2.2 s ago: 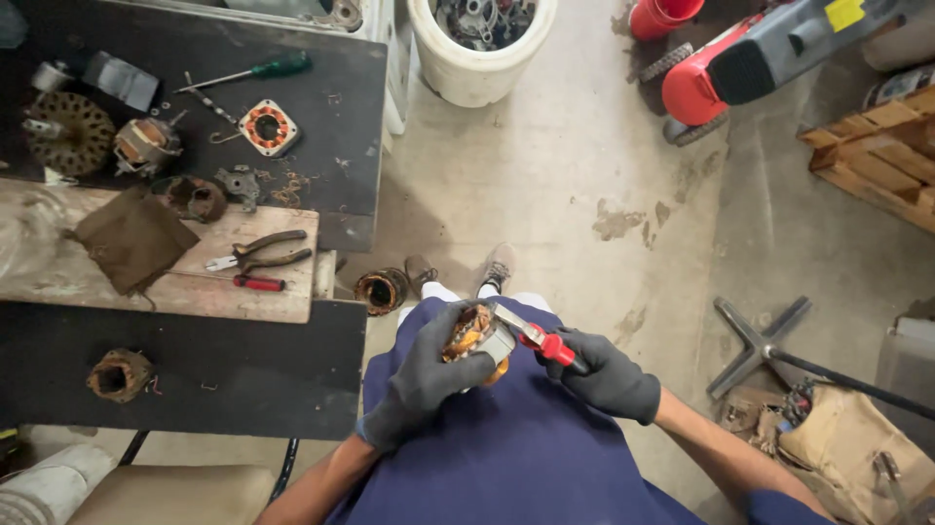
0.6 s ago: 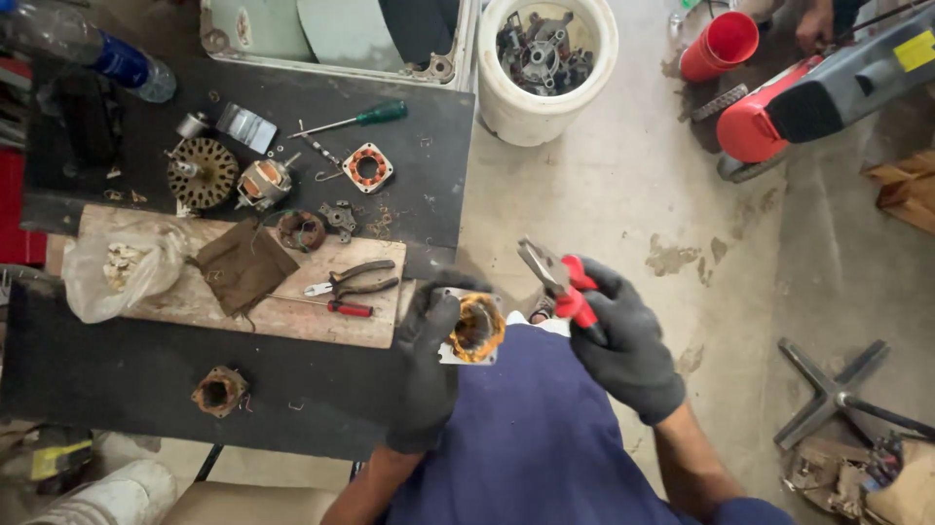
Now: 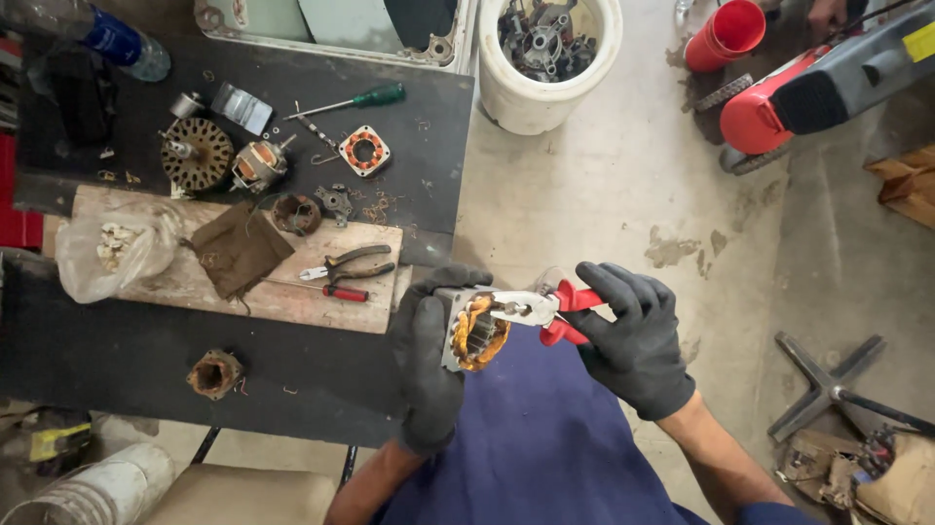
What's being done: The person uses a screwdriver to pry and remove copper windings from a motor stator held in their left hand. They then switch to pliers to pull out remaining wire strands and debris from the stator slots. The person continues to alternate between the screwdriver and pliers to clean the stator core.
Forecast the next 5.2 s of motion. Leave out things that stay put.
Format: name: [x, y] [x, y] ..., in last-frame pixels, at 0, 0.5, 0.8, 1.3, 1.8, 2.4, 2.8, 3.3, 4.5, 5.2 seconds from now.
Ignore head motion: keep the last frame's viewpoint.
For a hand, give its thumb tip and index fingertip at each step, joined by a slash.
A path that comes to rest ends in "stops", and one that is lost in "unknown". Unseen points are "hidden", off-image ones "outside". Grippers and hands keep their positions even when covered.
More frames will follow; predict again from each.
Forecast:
square motor stator with copper windings: [475, 330] [470, 343] [468, 355] [403, 333] [387, 332] [343, 333] [354, 350] [346, 414] [534, 399] [622, 384]
red-handled combination pliers: [552, 311] [546, 327] [541, 343] [525, 368] [508, 341] [451, 199] [430, 147] stops
red-handled flat screwdriver: [323, 289] [323, 289] [323, 289] [323, 289] [323, 289] [323, 289] [323, 289] [323, 289] [696, 424] [728, 426]
left hand: [433, 298]/[465, 279] [431, 321]/[461, 299] [436, 341]/[461, 313] [354, 305]/[387, 282] [338, 311]/[365, 289] [288, 358]/[292, 321] [302, 379]/[309, 340] [318, 438]/[304, 414] [527, 391]/[559, 370] [624, 377]/[652, 370]
right hand: [593, 325]/[566, 314] [577, 344]/[556, 331] [581, 369]/[563, 350] [560, 400]/[539, 392] [529, 389]/[514, 382] [471, 223]/[449, 224] [434, 181]/[419, 147] [358, 282]/[359, 281] [744, 448]/[696, 412] [801, 458]/[746, 427]

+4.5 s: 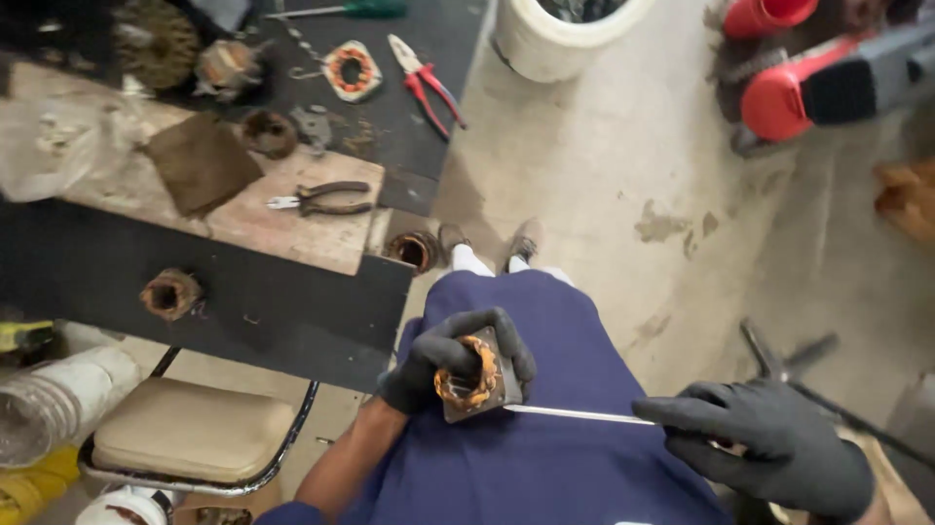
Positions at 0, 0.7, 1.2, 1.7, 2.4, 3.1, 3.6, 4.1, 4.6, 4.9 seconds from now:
square motor stator with copper windings: [473, 375] [563, 374] [557, 378] [543, 372] [552, 382] [567, 352] [569, 347] [562, 350] [552, 342] [547, 330]
red-handled flat screwdriver: [631, 420] [665, 421] [655, 419] [654, 419] [652, 420] hidden hidden [658, 397] [634, 377] [633, 362]
left hand: [466, 367]/[504, 348] [566, 368]/[598, 362] [557, 382]/[602, 352] [544, 365]/[582, 323] [540, 388]/[577, 350] [563, 355]/[583, 314] [561, 340]/[575, 303] [553, 353]/[569, 304] [548, 331]/[558, 297] [539, 319]/[541, 275]
right hand: [673, 447]/[634, 407] [727, 459]/[682, 424] [748, 508]/[698, 465] unknown

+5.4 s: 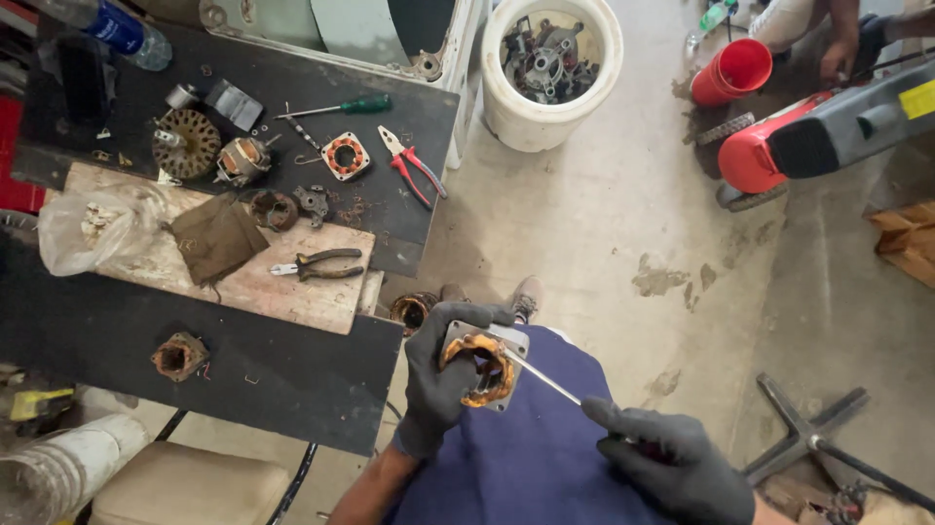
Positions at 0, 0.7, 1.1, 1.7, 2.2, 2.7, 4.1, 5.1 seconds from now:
square motor stator with copper windings: [484, 366] [478, 356] [476, 352] [465, 351] [465, 368] [470, 368] [469, 367] [464, 351]
red-handled flat screwdriver: [581, 404] [581, 389] [578, 379] [555, 362] [595, 380] [589, 379] [583, 374] [570, 362]
left hand: [472, 368]/[490, 326] [469, 353]/[486, 312] [457, 355]/[478, 314] [453, 349]/[471, 309] [457, 360]/[480, 328] [463, 361]/[483, 327] [454, 366]/[480, 331] [453, 343]/[466, 313]
right hand: [608, 448]/[594, 408] [604, 429]/[583, 387] [605, 422]/[592, 383] [573, 395]/[558, 362] [630, 408]/[606, 378] [623, 414]/[599, 385] [623, 402]/[590, 378] [610, 394]/[580, 359]

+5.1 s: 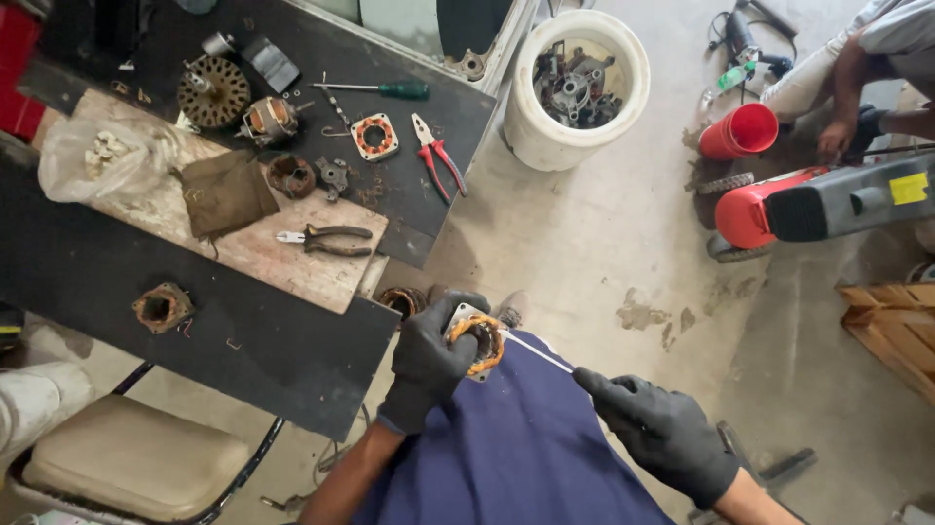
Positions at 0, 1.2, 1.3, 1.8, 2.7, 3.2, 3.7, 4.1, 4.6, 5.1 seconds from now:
square motor stator with copper windings: [476, 343] [354, 364] [350, 370] stops
red-handled flat screwdriver: [573, 370] [398, 354] [394, 363] [374, 382] [377, 401] stops
left hand: [466, 333]/[484, 306] [353, 360]/[354, 345] [348, 359]/[348, 345] [341, 361]/[342, 343] [320, 334]/[329, 344] [322, 334]/[327, 345] [324, 333]/[330, 344] stops
right hand: [607, 408]/[584, 369] [414, 371]/[417, 365] [408, 373]/[407, 363] [386, 397]/[376, 378] [386, 426]/[388, 402] stops

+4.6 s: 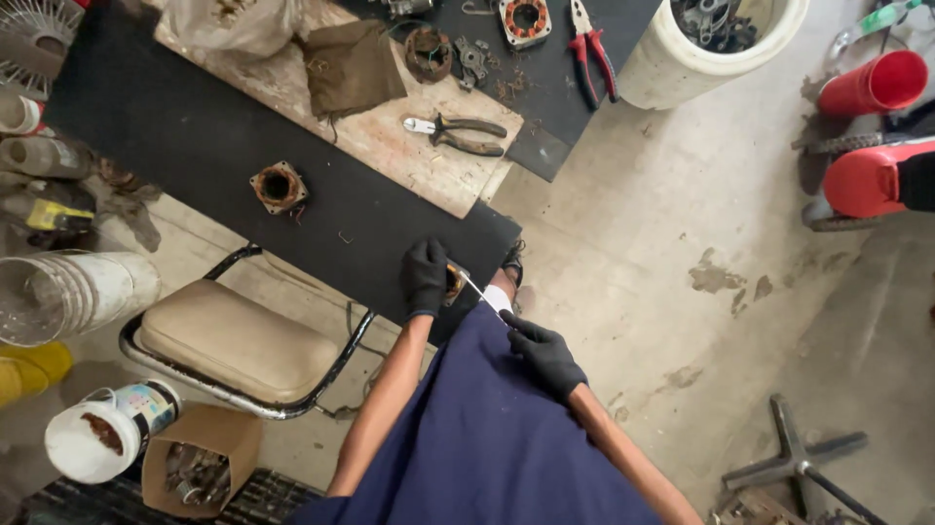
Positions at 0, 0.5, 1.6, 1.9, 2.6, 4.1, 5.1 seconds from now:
left hand: [434, 240]/[438, 254] [433, 240]/[439, 253] [436, 238]/[437, 252] [436, 238]/[436, 251] [437, 238]/[437, 251] [443, 239]/[439, 252] [453, 247]/[449, 258]
right hand: [504, 340]/[503, 322] [503, 336]/[502, 321] [505, 318]/[500, 306] [509, 327]/[498, 300] [504, 324]/[499, 310] [506, 330]/[504, 313] [501, 344]/[499, 324]

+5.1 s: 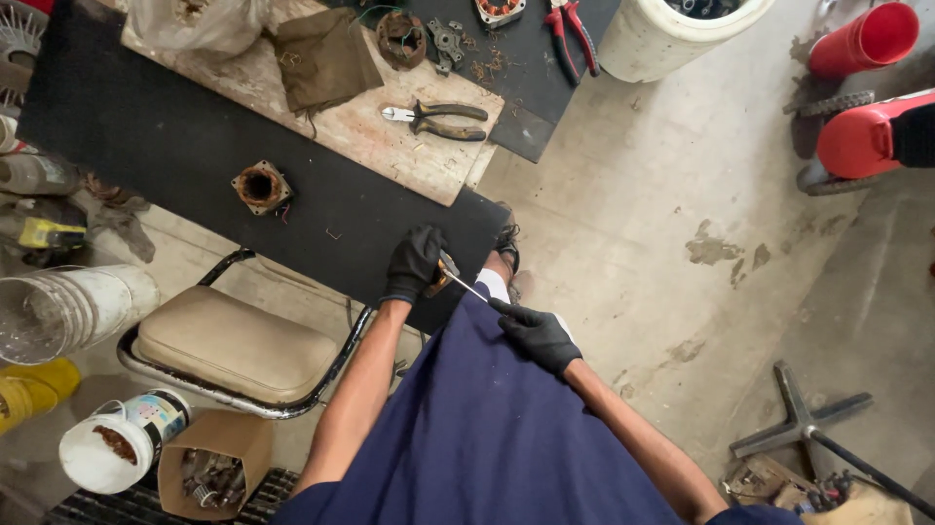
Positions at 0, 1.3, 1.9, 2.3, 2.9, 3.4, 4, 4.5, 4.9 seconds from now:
square motor stator with copper windings: [440, 274] [440, 265] [451, 257] [445, 265] stops
red-handled flat screwdriver: [485, 300] [485, 289] [450, 267] [498, 294] [492, 296] [493, 295] [494, 294] [500, 314] [533, 288]
left hand: [442, 232]/[440, 244] [471, 287]/[420, 248] [457, 274]/[445, 260] [459, 281]/[425, 245] [455, 288]/[432, 243] [458, 280]/[437, 240] [458, 283]/[436, 243] [456, 274]/[434, 241] [463, 284]/[430, 236]
right hand: [496, 325]/[494, 306] [492, 323]/[491, 297] [467, 307]/[452, 301] [509, 325]/[503, 297] [500, 324]/[498, 301] [509, 326]/[500, 302] [510, 326]/[503, 298] [508, 338]/[500, 321] [542, 317]/[539, 296]

